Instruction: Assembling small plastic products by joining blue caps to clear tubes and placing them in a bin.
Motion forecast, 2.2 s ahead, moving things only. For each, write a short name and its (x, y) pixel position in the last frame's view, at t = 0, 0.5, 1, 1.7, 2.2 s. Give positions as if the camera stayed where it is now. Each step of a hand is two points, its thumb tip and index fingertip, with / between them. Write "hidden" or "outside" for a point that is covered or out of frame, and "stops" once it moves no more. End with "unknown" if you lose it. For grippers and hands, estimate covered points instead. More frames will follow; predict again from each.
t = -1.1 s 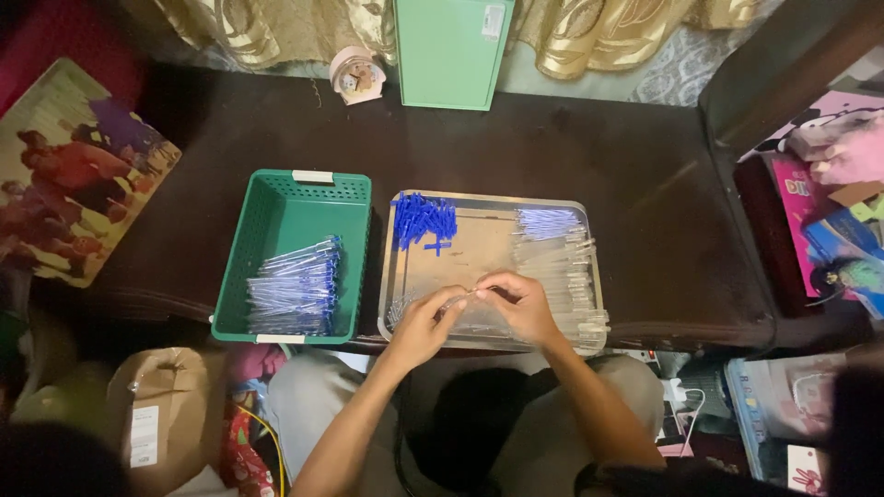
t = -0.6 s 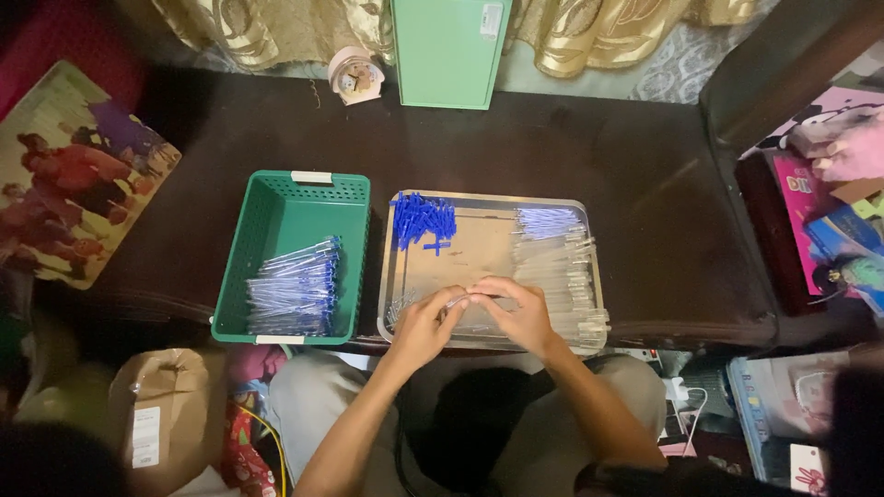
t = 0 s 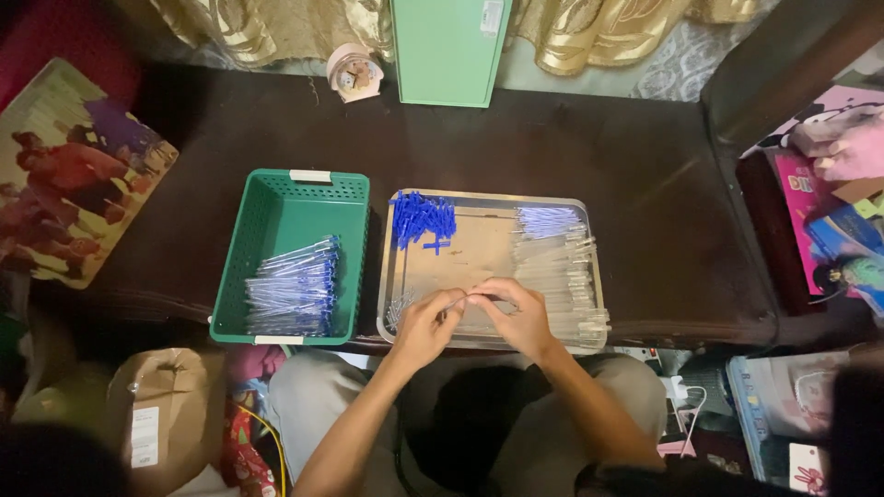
clear plastic pen tube: (459, 300) (457, 296) (455, 299) (441, 304) (442, 305)
right hand: (473, 298)/(477, 288) (470, 292)/(478, 279) (466, 296)/(471, 282) (546, 222)/(545, 211) (558, 219)/(554, 215)

